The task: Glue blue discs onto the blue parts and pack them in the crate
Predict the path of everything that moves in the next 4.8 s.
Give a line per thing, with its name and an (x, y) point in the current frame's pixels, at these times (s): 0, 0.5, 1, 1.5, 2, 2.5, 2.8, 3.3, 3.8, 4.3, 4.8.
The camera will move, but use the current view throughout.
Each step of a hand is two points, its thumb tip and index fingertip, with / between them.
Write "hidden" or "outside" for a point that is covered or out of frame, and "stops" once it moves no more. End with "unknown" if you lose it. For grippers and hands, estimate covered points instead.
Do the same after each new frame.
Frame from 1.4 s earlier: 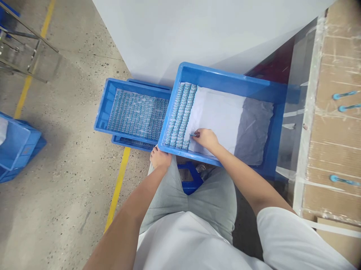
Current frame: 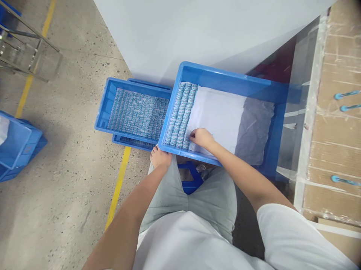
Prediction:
small blue plastic part: hidden hidden (207, 139) (202, 139) (198, 137) (196, 136) (192, 133) (191, 132) (189, 134) (190, 133) (189, 137)
right hand: (190, 137)/(191, 137) (193, 132)/(194, 136) (211, 136)/(212, 134) (203, 139)/(202, 139) (203, 136)/(202, 135) (198, 138)/(198, 139) (194, 134)/(193, 134) (190, 133)/(191, 133) (190, 135)/(191, 136) (192, 133)/(194, 135) (188, 138)/(194, 143)

